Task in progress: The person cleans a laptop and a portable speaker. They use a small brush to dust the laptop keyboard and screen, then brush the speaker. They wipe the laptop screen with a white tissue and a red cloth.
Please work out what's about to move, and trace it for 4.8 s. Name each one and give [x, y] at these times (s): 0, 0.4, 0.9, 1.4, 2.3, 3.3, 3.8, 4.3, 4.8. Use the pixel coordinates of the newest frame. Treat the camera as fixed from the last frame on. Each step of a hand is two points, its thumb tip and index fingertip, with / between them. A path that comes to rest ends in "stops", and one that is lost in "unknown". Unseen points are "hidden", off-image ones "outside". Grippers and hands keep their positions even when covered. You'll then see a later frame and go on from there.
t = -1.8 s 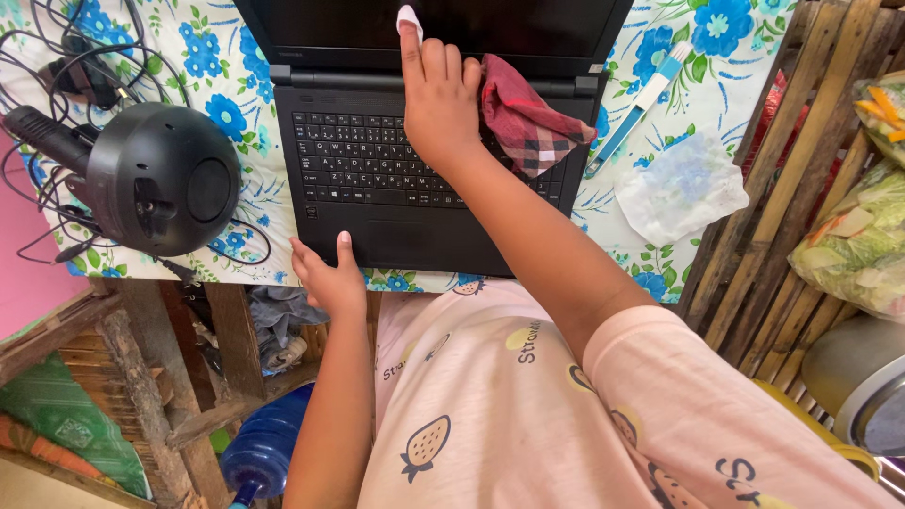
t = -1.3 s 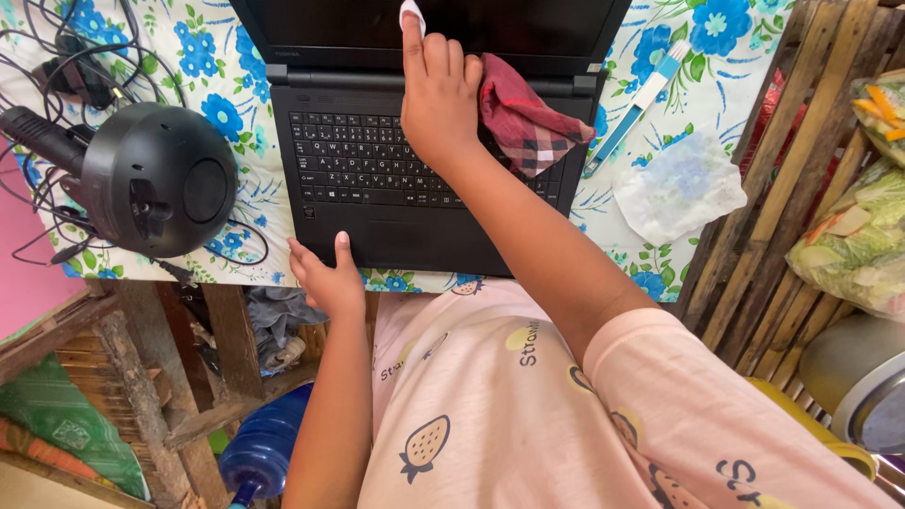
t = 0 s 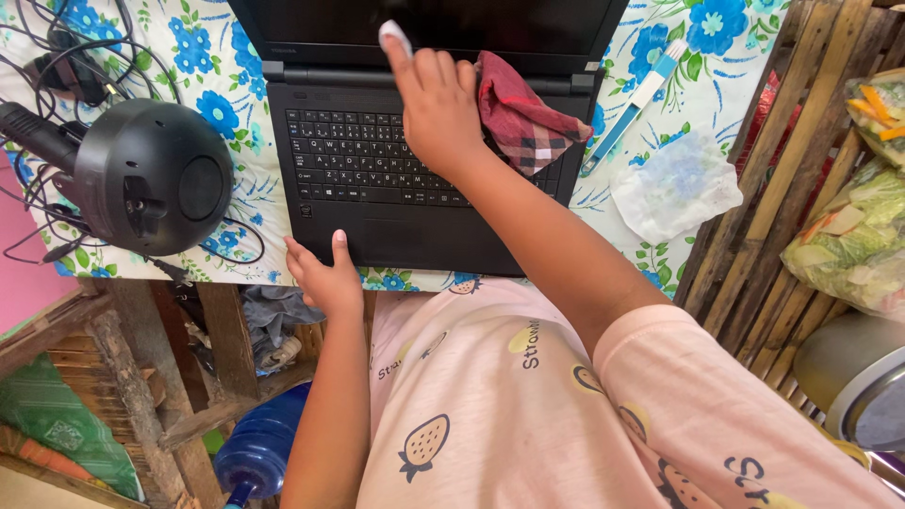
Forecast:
crumpled white tissue: [393, 34] [373, 84] [426, 189] [435, 198] [441, 203] [439, 213] [437, 221] [444, 211] [447, 210]
red plaid cloth: [526, 117] [526, 117] [522, 112] [440, 54] [450, 21] [411, 78] [404, 153] [455, 113] [420, 86]
left hand: [341, 233]/[283, 239] [341, 236]/[274, 234] [397, 187]/[397, 183] [392, 220]/[388, 226] [406, 228]/[397, 230] [414, 231]/[402, 234] [410, 237]/[398, 233] [409, 235]/[404, 236] [411, 242]/[403, 239]
right hand: [418, 94]/[397, 32] [400, 116]/[367, 77] [449, 141]/[452, 126] [450, 66]/[449, 43] [428, 60]/outside [397, 115]/[383, 87] [385, 163]/[421, 142] [437, 107]/[458, 87] unknown

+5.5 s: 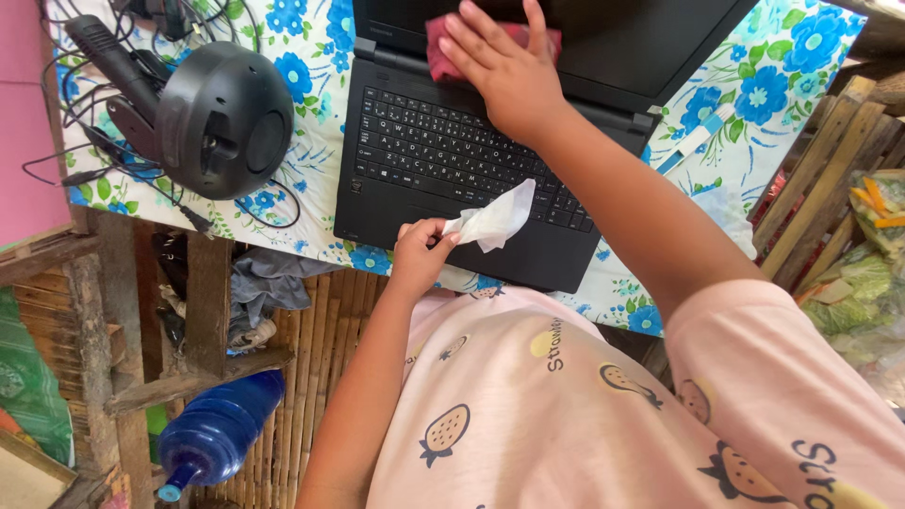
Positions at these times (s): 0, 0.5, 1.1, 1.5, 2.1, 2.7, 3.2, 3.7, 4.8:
red plaid cloth: [484, 47] [502, 179] [534, 221] [527, 241] [500, 227] [612, 37] [383, 20] [531, 47] outside
left hand: [458, 238]/[450, 222] [489, 175]/[500, 163] [511, 205]/[524, 184] [497, 224]/[506, 194] [482, 221]/[501, 205] [394, 242]/[335, 165] stops
right hand: [487, 65]/[453, 27] [530, 171]/[523, 154] [598, 195]/[554, 178] [564, 239]/[552, 184] [530, 226]/[534, 200] [583, 67]/[609, 37] [405, 62]/[383, 32] [519, 78]/[521, 57] [493, 9]/outside

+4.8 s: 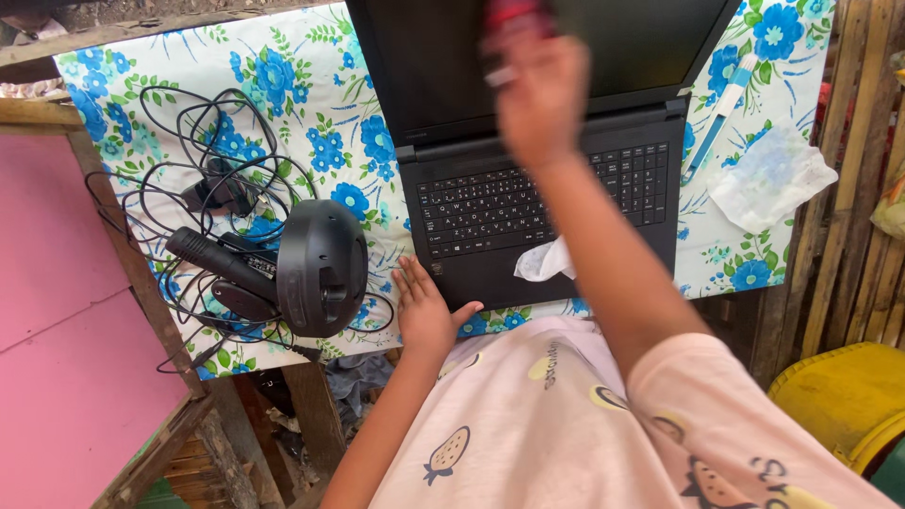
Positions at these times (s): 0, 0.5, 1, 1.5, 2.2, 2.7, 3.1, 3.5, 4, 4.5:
red plaid cloth: [513, 25] [429, 77] [565, 72] [597, 75] [601, 62] [497, 105] [510, 115] [523, 125] [625, 94] [361, 86]
left hand: [481, 309]/[408, 260] [481, 310]/[408, 260] [482, 310]/[408, 262] [482, 310]/[409, 260] [484, 310]/[411, 260] [486, 307]/[411, 256] [483, 298]/[411, 246] [484, 292]/[416, 249] [479, 290]/[412, 245] [470, 293]/[407, 248]
right hand: [517, 82]/[515, 42] [446, 116]/[444, 67] [547, 117]/[571, 72] [577, 111]/[604, 73] [588, 96]/[612, 63] [505, 131]/[515, 95] [656, 80]/[684, 62] [540, 145]/[524, 131] [611, 114]/[621, 98] [375, 124]/[363, 89]

